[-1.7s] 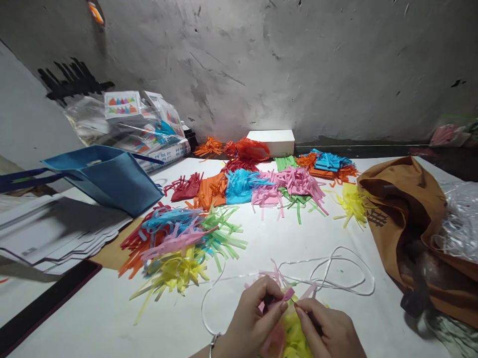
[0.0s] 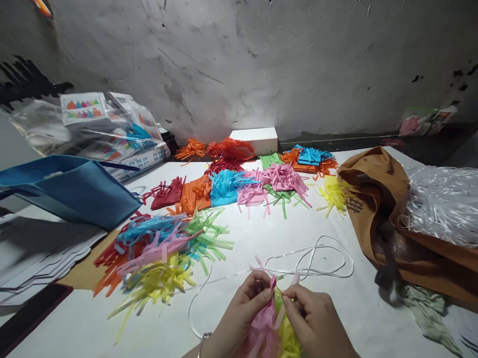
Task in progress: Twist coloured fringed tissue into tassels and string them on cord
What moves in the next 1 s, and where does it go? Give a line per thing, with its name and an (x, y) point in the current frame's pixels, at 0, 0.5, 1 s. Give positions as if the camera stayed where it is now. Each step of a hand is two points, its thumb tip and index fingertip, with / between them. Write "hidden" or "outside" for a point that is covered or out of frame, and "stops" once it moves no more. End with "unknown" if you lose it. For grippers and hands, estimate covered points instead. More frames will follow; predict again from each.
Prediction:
left hand: (273, 290)/(271, 286) (271, 292)/(270, 290) (277, 301)/(272, 298)

